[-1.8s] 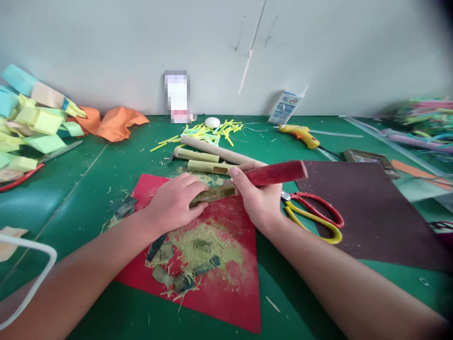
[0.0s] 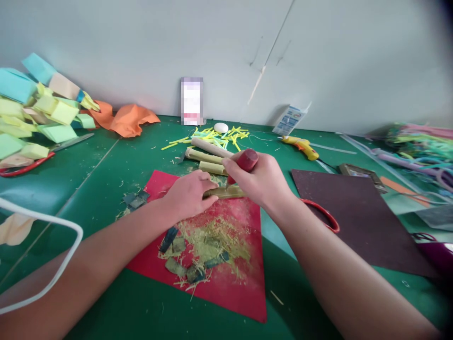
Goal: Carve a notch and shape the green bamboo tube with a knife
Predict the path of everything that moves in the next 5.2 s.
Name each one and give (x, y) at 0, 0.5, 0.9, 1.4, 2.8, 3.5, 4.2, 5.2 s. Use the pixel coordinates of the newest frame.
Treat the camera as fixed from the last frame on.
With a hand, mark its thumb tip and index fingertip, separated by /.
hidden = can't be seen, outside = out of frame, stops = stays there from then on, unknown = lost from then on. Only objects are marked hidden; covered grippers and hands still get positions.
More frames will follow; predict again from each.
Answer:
red-handled carving knife: (242, 165) (246, 166) (248, 166) (252, 167) (255, 177) (251, 176) (252, 181) (253, 184)
right hand: (225, 162)/(234, 176) (231, 163)/(233, 172) (234, 164)/(235, 173) (235, 164)/(236, 173) (253, 165)/(248, 172) (248, 171)/(252, 175) (246, 183)/(247, 179) (248, 184)/(250, 180)

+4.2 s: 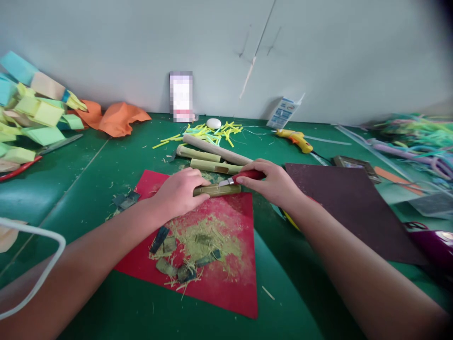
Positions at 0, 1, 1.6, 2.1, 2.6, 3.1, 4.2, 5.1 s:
red-handled carving knife: (243, 177) (245, 180) hidden hidden (246, 182) (245, 185) (246, 188) (237, 177)
left hand: (208, 194)/(209, 186) (208, 194)/(209, 184) (207, 195)/(207, 187) (206, 192)/(206, 190) (207, 194)/(210, 186) (211, 188)/(208, 189) (213, 185)/(202, 191) (220, 195)/(218, 180)
right hand: (237, 179)/(239, 175) (239, 180)/(242, 176) (230, 174)/(235, 181) (218, 178)/(215, 183) (240, 180)/(243, 180) (240, 182)/(244, 181) (241, 186)/(245, 184) (255, 168)/(246, 168)

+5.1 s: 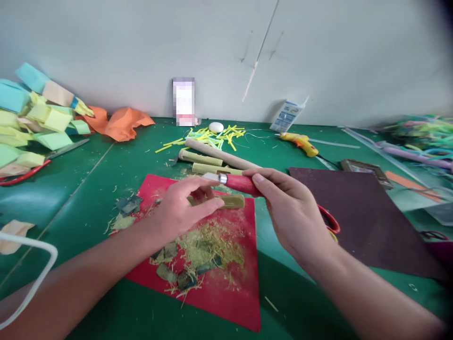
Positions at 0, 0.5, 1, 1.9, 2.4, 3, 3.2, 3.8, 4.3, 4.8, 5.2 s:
red-handled carving knife: (237, 182) (164, 160) (193, 184) (194, 185) (190, 175) (182, 182) (178, 184) (184, 188) (214, 197) (196, 173) (192, 172)
dark green notched bamboo tube: (215, 200) (207, 208) (206, 206) (208, 205) (208, 207) (209, 206) (209, 207) (208, 206) (220, 205) (208, 205) (207, 204)
left hand: (220, 200)/(218, 185) (184, 173)/(185, 174) (205, 194)/(194, 198) (205, 192)/(198, 189) (203, 178)/(197, 178) (183, 191)/(185, 175) (182, 194)/(183, 182) (189, 195)/(188, 188) (213, 206)/(214, 200) (206, 187)/(199, 171) (204, 182)/(194, 166)
right hand: (255, 173)/(247, 173) (205, 204)/(211, 191) (206, 202)/(203, 197) (221, 189)/(220, 183) (218, 214)/(219, 202) (221, 210)/(220, 201) (222, 211)/(219, 203) (221, 211)/(216, 202) (214, 210)/(217, 202) stops

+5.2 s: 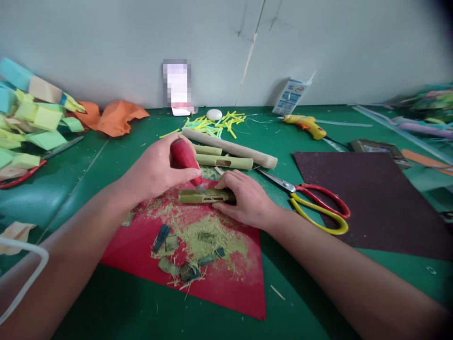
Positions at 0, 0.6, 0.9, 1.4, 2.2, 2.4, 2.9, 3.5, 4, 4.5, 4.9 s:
red-handled carving knife: (188, 162) (193, 163) (190, 166) (186, 165) (196, 181) (212, 193) (195, 167) (194, 168) (193, 167) (199, 169) (185, 157)
dark green notched bamboo tube: (208, 195) (208, 196) (208, 196) (208, 198) (212, 195) (224, 196) (207, 197) (207, 197) stops
left hand: (201, 172)/(191, 156) (208, 172)/(199, 160) (200, 159)/(190, 156) (197, 158)/(188, 151) (208, 194)/(209, 180) (214, 200)/(218, 190) (206, 163)/(197, 156) (205, 161)/(197, 149) (205, 162)/(196, 142) (213, 174)/(203, 146) (187, 149)/(168, 139)

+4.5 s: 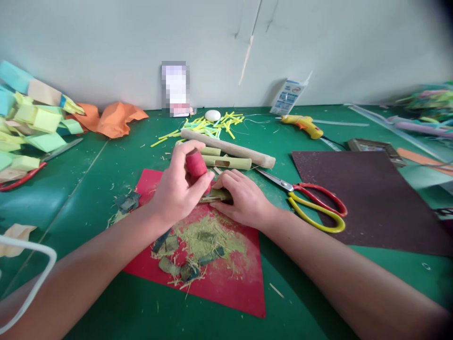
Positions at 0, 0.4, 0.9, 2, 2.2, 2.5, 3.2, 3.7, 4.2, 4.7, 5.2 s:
red-handled carving knife: (198, 169) (184, 158) (196, 160) (197, 160) (197, 160) (196, 159) (178, 165) (183, 166) (190, 174) (179, 174) (183, 183)
left hand: (212, 174)/(202, 147) (186, 150)/(167, 140) (195, 157)/(181, 150) (198, 158)/(182, 150) (197, 157)/(181, 149) (194, 156)/(180, 147) (194, 166)/(179, 136) (199, 169)/(188, 141) (210, 177)/(209, 159) (184, 159)/(177, 165) (188, 168)/(173, 177)
right hand: (213, 202)/(218, 193) (215, 199)/(213, 189) (209, 194)/(205, 195) (227, 172)/(229, 171) (230, 169)/(228, 169) (237, 168)/(235, 163) (217, 196)/(219, 187) (217, 198)/(217, 191) (216, 200)/(216, 192) (216, 199)/(221, 194) (216, 199)/(221, 194)

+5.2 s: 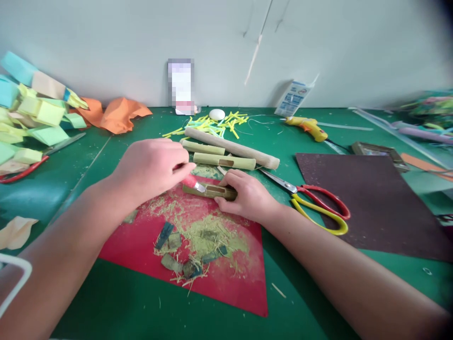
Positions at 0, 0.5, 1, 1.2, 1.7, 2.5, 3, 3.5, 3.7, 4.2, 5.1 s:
red-handled carving knife: (188, 180) (190, 182) (190, 182) (189, 182) (188, 180) (189, 179) (186, 153) (181, 154) (181, 156) (204, 175) (212, 180)
dark green notched bamboo tube: (211, 190) (211, 190) (210, 189) (211, 190) (212, 188) (219, 176) (221, 174) (227, 160) (231, 153) (243, 164) (229, 180)
left hand: (194, 166)/(179, 175) (187, 170)/(175, 178) (189, 168)/(173, 179) (186, 168)/(173, 179) (197, 174)/(176, 175) (199, 188)/(181, 178) (205, 162)/(192, 162) (201, 164)/(190, 165) (202, 166)/(191, 165) (218, 189)/(209, 183) (231, 201)/(223, 185)
right hand: (220, 198)/(225, 193) (220, 198)/(225, 192) (215, 200)/(224, 191) (215, 200)/(224, 191) (221, 198)/(224, 189) (229, 183)/(226, 172) (229, 182)/(228, 171) (247, 167)/(256, 150) (239, 166)/(243, 179) (241, 168)/(242, 186) (228, 185)/(232, 193)

